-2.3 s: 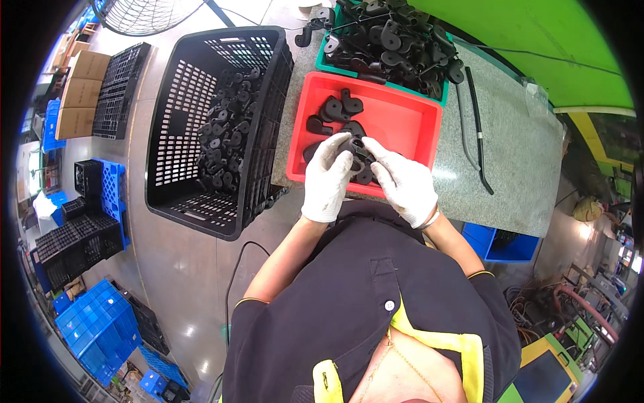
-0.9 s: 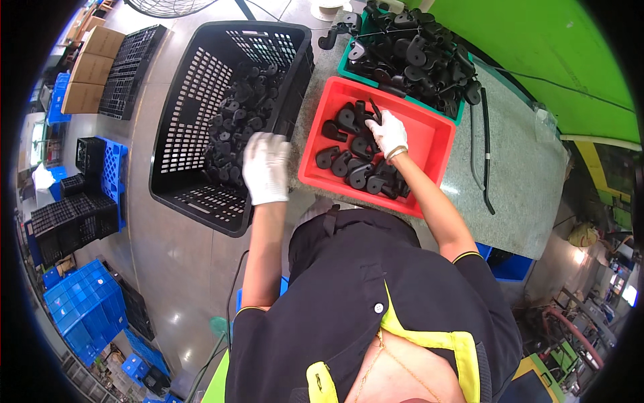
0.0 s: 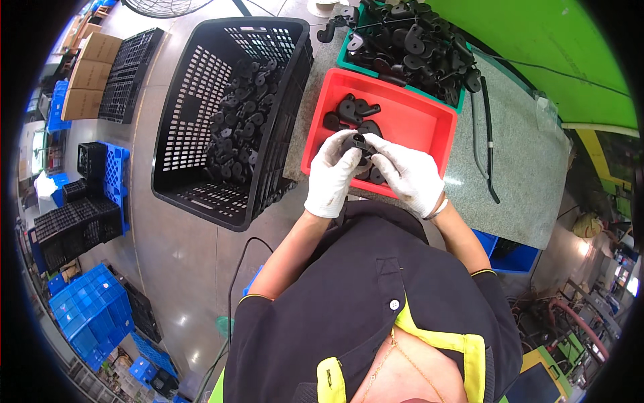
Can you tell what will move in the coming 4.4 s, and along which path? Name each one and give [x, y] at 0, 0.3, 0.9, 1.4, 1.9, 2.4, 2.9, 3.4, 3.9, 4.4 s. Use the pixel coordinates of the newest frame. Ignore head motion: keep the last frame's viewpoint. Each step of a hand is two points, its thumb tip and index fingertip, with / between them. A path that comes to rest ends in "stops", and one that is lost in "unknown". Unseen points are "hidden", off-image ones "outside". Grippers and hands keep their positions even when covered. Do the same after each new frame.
small black trimming knife: [368, 148] [367, 152] [363, 149] [377, 145] [390, 140] [377, 154] [373, 158] [374, 122] [374, 122] [376, 147]
black plastic caster housing: [355, 145] [352, 149] [340, 149] hidden hidden hidden hidden hidden hidden hidden
black plastic caster housing: [365, 109] [365, 109] [365, 109] [371, 110] [367, 151] [361, 154] [356, 156] [296, 135] hidden hidden
black plastic caster housing: [369, 129] [369, 129] [369, 129] [369, 129] [369, 129] [369, 129] [369, 129] [365, 134] [353, 126] [359, 144]
left hand: [355, 149]/[354, 131] [358, 153]/[355, 135] [345, 147]/[338, 136] [288, 131]/[276, 120] [372, 161]/[369, 138] [370, 157]/[367, 139] [367, 160]/[362, 143] [288, 123]/[287, 120] [332, 144]/[317, 126] [362, 154]/[359, 131]
right hand: [378, 160]/[371, 135] [376, 166]/[370, 139] [373, 155]/[370, 139] [379, 121]/[379, 108] [382, 151]/[381, 141] [389, 170]/[382, 145] [381, 173]/[377, 149] [373, 132]/[379, 122] [360, 134]/[366, 128] [386, 157]/[382, 141]

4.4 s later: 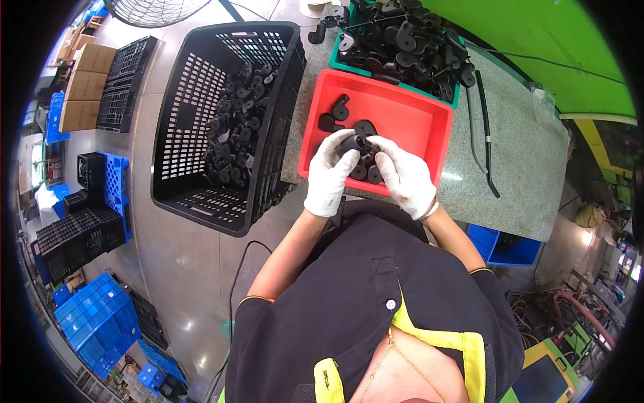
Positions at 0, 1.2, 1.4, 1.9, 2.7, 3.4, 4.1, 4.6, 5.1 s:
small black trimming knife: [370, 147] [383, 128] [375, 122] [377, 140] [368, 154] [367, 158] [363, 156] [346, 99] [360, 121]
black plastic caster housing: hidden [364, 133] [362, 130] [358, 151] [350, 149] [347, 153] [341, 154] hidden hidden
black plastic caster housing: [340, 108] [340, 108] [340, 108] [340, 108] [340, 108] [340, 108] [340, 108] [342, 107] [331, 124]
left hand: [357, 154]/[352, 132] [235, 125]/[235, 116] [287, 132]/[285, 121] [364, 157]/[359, 138] [358, 155]/[352, 135] [360, 157]/[351, 140] [353, 155]/[346, 142] [221, 132]/[217, 125] [335, 139]/[323, 126]
right hand: [380, 157]/[376, 141] [380, 139]/[390, 130] [372, 135]/[385, 127] [370, 158]/[374, 137] [373, 167]/[372, 142] [373, 170]/[371, 146] [367, 168]/[366, 146] [343, 114]/[354, 102] [343, 133]/[353, 129]

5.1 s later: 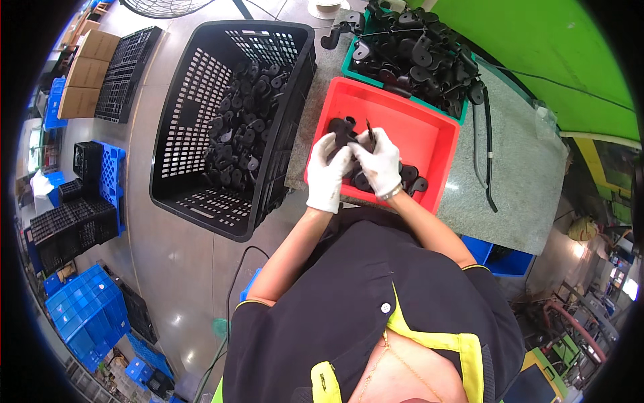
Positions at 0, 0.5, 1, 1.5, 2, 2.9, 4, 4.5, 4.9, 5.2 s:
small black trimming knife: [370, 132] [367, 156] [368, 166] [377, 140] [378, 146] [379, 159] hidden hidden hidden [343, 133]
black plastic caster housing: [342, 134] [354, 154] [351, 163] [315, 153] hidden hidden hidden hidden hidden hidden
black plastic caster housing: [349, 139] [349, 139] [349, 139] [349, 139] [344, 122] [358, 174] hidden hidden hidden hidden
left hand: [345, 149]/[333, 135] [364, 163]/[357, 138] [363, 167]/[357, 149] [302, 138]/[307, 136] [287, 135]/[285, 132] [358, 166]/[356, 147] [235, 124]/[238, 107] [269, 124]/[271, 119] [296, 143]/[292, 127] [263, 140]/[274, 142]
right hand: [353, 144]/[363, 140] [378, 167]/[373, 145] [376, 179]/[370, 155] [377, 152]/[383, 143] [353, 130]/[358, 120] [384, 168]/[379, 153] [363, 159]/[361, 149] [330, 153]/[334, 142] [346, 154]/[348, 149] [342, 146]/[346, 132]

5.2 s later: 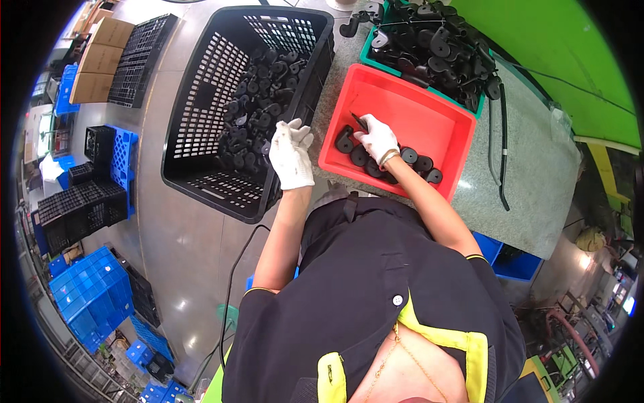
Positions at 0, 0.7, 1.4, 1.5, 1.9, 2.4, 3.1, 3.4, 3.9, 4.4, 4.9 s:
small black trimming knife: [359, 122] [394, 127] [386, 149] [387, 149] [388, 155] [413, 140] [400, 141] [400, 139] [392, 151] [389, 152] [393, 149]
black plastic caster housing: [360, 139] [358, 136] [367, 144] [368, 144] [367, 150] [283, 94] hidden hidden hidden hidden hidden
black plastic caster housing: hidden hidden hidden hidden hidden [407, 158] [381, 145] [376, 144] [374, 146] [370, 150] hidden
left hand: [279, 123]/[290, 126] [357, 145]/[344, 129] [378, 150]/[371, 128] [379, 151]/[372, 130] [380, 152]/[374, 137] [251, 103]/[267, 94] [378, 153]/[372, 138] [382, 149]/[380, 135] [385, 149]/[380, 135] [386, 152]/[379, 139] [262, 101]/[261, 102]
right hand: [357, 134]/[362, 121] [367, 136]/[379, 132] [397, 160]/[391, 137] [396, 163]/[390, 138] [395, 168]/[389, 141] [409, 148]/[416, 138] [394, 153]/[396, 135] [399, 153]/[403, 134] [399, 161]/[395, 140] [393, 162]/[394, 143] [371, 166]/[376, 153]

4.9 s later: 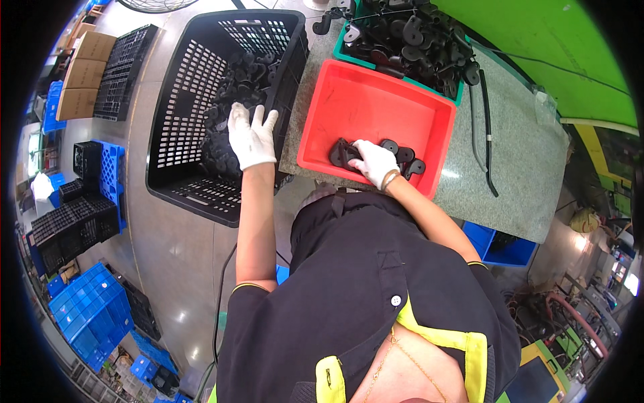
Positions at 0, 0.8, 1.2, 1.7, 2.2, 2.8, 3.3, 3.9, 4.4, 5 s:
small black trimming knife: [368, 139] [374, 133] [363, 145] [361, 145] [395, 143] [390, 144] [381, 149] [376, 152] [384, 136] [385, 137]
black plastic caster housing: [350, 153] [344, 135] [348, 142] [342, 146] hidden hidden hidden hidden hidden hidden
black plastic caster housing: hidden hidden hidden hidden [389, 147] [370, 153] [363, 147] [358, 149] [339, 140] hidden
left hand: [235, 104]/[236, 106] [349, 141]/[346, 124] [355, 147]/[353, 132] [350, 146]/[347, 134] [234, 105]/[248, 101] [360, 156]/[353, 139] [365, 151]/[366, 136] [370, 152]/[366, 139] [349, 141]/[347, 129] [262, 116]/[263, 117]
right hand: [351, 161]/[356, 147] [376, 143]/[374, 131] [371, 155]/[367, 135] [367, 154]/[366, 137] [394, 153]/[401, 141] [381, 160]/[386, 142] [388, 159]/[385, 141] [382, 161]/[379, 140] [384, 146]/[387, 132] [390, 153]/[392, 136]

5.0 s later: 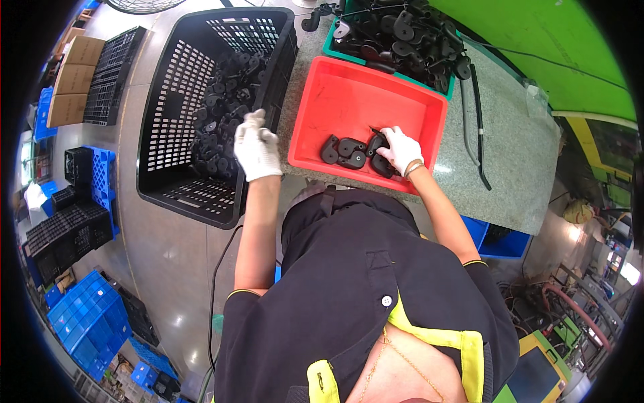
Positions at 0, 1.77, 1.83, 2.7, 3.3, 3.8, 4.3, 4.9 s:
small black trimming knife: [377, 133] [362, 142] [362, 142] [357, 133] [369, 141] [366, 146] [363, 146] [369, 136]
black plastic caster housing: [378, 144] [346, 140] [346, 140] hidden hidden hidden hidden hidden
black plastic caster housing: [349, 147] hidden hidden [347, 142] [351, 146] [349, 142] [346, 145] [293, 124]
left hand: [253, 115]/[255, 116] [357, 142]/[352, 128] [356, 142]/[351, 129] [287, 122]/[283, 113] [352, 153]/[347, 140] [354, 149]/[354, 134] [356, 147]/[354, 133] [291, 118]/[288, 110]
right hand: [383, 149]/[384, 132] [368, 153]/[368, 134] [367, 153]/[368, 135] [359, 146]/[364, 134] [364, 154]/[365, 134] [371, 155]/[371, 138] [368, 156]/[369, 137] [367, 148]/[373, 136]

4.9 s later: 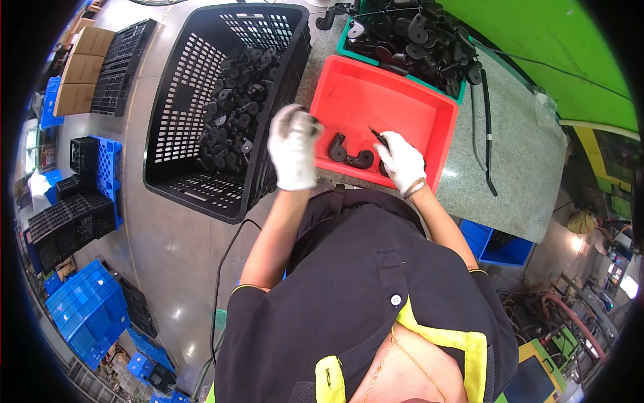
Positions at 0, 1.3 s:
small black trimming knife: [379, 137] [366, 144]
black plastic caster housing: [386, 167] [351, 143]
left hand: [303, 115]/[301, 107] [359, 150]/[355, 129]

